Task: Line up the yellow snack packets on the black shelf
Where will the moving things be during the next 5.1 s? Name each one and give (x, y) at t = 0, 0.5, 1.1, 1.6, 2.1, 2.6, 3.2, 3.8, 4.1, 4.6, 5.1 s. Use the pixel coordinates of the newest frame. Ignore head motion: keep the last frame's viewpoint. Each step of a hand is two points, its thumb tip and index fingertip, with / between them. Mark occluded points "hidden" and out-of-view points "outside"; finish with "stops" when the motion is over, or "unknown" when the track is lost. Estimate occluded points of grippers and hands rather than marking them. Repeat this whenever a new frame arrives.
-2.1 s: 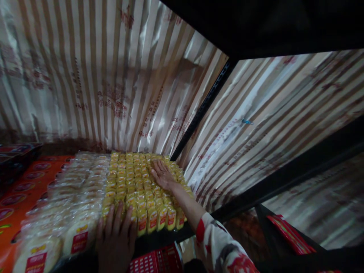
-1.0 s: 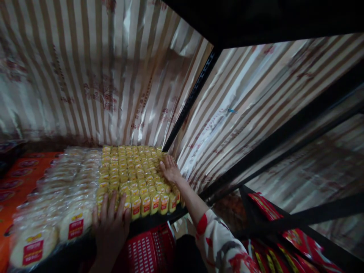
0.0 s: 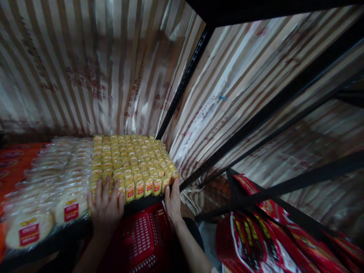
left hand: (121, 194)/(119, 180) (121, 194)/(115, 180) (120, 201)/(122, 187) (136, 217)/(144, 205) (142, 216)/(148, 205) (144, 217)/(151, 205) (141, 223)/(147, 209) (135, 215)/(141, 200) (140, 216)/(146, 204) (147, 214)/(152, 202) (146, 208)/(152, 197)
right hand: (169, 187)/(177, 179) (170, 184)/(175, 177) (161, 191)/(167, 180) (157, 194)/(163, 181) (157, 196)/(160, 184) (157, 194)/(162, 182) (154, 201)/(153, 189) (145, 207)/(137, 190) (155, 204)/(149, 190) (160, 205)/(154, 191) (158, 202)/(154, 187)

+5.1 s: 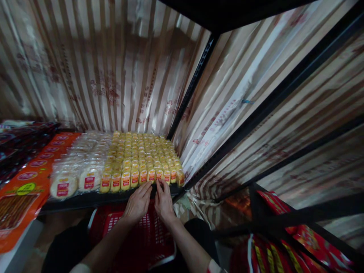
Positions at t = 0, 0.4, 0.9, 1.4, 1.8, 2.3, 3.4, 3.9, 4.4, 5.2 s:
left hand: (147, 196)/(154, 188) (145, 199)/(152, 191) (155, 203)/(162, 193) (165, 198)/(173, 190) (171, 194)/(178, 188) (167, 193)/(174, 186) (107, 219)/(121, 208) (69, 257)/(88, 242) outside unknown
right hand: (160, 194)/(156, 179) (160, 196)/(157, 179) (166, 198)/(165, 180) (172, 193)/(175, 178) (175, 192)/(175, 178) (176, 189)/(178, 176) (152, 205)/(152, 194) (100, 251)/(101, 236) outside outside

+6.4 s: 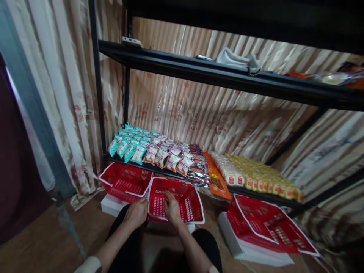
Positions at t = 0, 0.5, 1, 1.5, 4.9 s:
smartphone in a light case: (132, 42) (132, 42) (132, 42) hidden (131, 49)
left hand: (145, 206)/(149, 208) (134, 173)/(138, 165) (128, 162)/(133, 155) (126, 162)/(133, 156) unknown
right hand: (167, 201)/(162, 193) (158, 177)/(157, 169) (141, 162)/(141, 155) (140, 160)/(141, 154) (122, 40)/(136, 42)

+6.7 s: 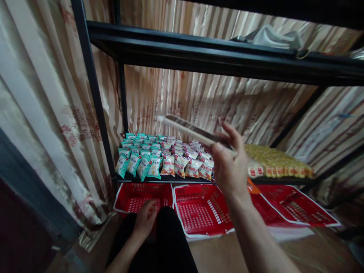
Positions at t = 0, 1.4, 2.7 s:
smartphone in a light case: (198, 133) (156, 222) (161, 218)
left hand: (155, 207)/(159, 204) (143, 215)/(162, 210) (150, 214)/(167, 209)
right hand: (213, 143)/(224, 125) (181, 221)/(174, 205) (184, 223)/(175, 212)

